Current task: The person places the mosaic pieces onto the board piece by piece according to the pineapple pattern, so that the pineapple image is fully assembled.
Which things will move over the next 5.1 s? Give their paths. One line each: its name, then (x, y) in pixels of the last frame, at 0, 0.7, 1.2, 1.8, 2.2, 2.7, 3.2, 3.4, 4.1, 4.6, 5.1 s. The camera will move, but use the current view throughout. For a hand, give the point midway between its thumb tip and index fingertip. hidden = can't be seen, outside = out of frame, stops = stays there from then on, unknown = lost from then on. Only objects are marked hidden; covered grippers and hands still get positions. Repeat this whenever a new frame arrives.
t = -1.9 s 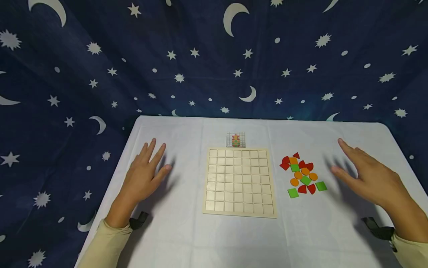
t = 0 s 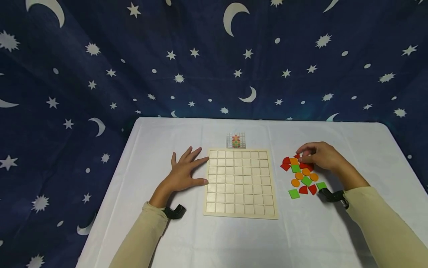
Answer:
red triangle tile: (297, 156) (297, 155) (273, 149) (247, 157) (238, 160) stops
right hand: (300, 157) (299, 154) (276, 149) (249, 157) (240, 160) (239, 161) (239, 163) (240, 164) (241, 163) (267, 154) (295, 159)

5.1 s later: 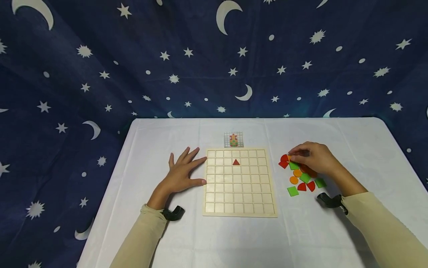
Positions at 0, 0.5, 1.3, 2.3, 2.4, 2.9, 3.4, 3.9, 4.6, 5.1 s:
orange square tile: (291, 158) (292, 158) (282, 152) (245, 166) (243, 167) (238, 169) stops
right hand: (292, 157) (296, 159) (282, 152) (248, 164) (246, 166) (241, 170) (240, 169) (240, 170) (241, 171) (248, 166)

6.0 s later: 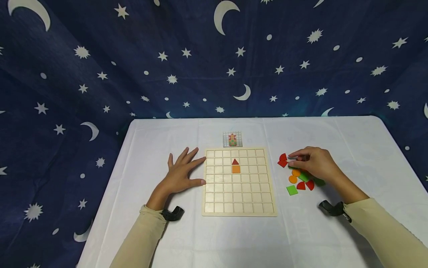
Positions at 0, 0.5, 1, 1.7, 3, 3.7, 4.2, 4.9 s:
red quarter-circle tile: (283, 157) (283, 157) (284, 158) (269, 157) (244, 169) stops
right hand: (292, 161) (288, 158) (286, 159) (268, 159) (246, 168) stops

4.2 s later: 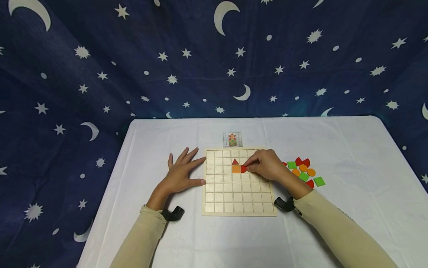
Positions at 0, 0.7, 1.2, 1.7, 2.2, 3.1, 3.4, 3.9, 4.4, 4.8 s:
red quarter-circle tile: (298, 162) (298, 162) (298, 162) (298, 162) (298, 162) (298, 161) (288, 155) (246, 161) (232, 167) (227, 169)
right hand: (248, 168) (246, 169) (247, 168) (269, 158) (301, 156) (300, 161) (287, 155) (248, 160) (233, 166) (230, 168)

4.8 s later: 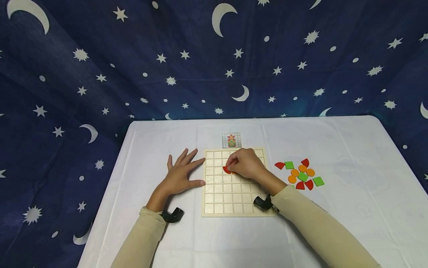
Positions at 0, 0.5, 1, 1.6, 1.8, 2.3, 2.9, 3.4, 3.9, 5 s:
orange circle tile: (295, 173) (295, 173) (295, 173) (295, 173) (295, 173) (295, 173) (295, 172) (289, 170) (258, 173) (236, 179)
right hand: (229, 169) (230, 170) (229, 171) (233, 169) (243, 163) (280, 162) (296, 175) (288, 173) (257, 175) (238, 180)

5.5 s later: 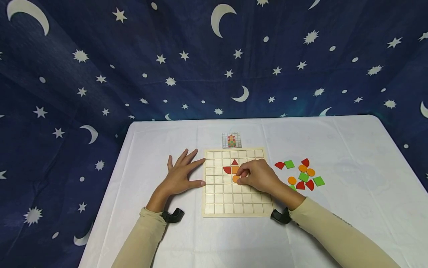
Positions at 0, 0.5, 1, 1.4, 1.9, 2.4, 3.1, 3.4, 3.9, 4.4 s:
red quarter-circle tile: (280, 165) (280, 165) (280, 165) (279, 165) (279, 166) (270, 167) (249, 177) (245, 178) stops
right hand: (239, 181) (242, 179) (272, 162) (281, 165) (281, 168) (269, 171) (249, 178) stops

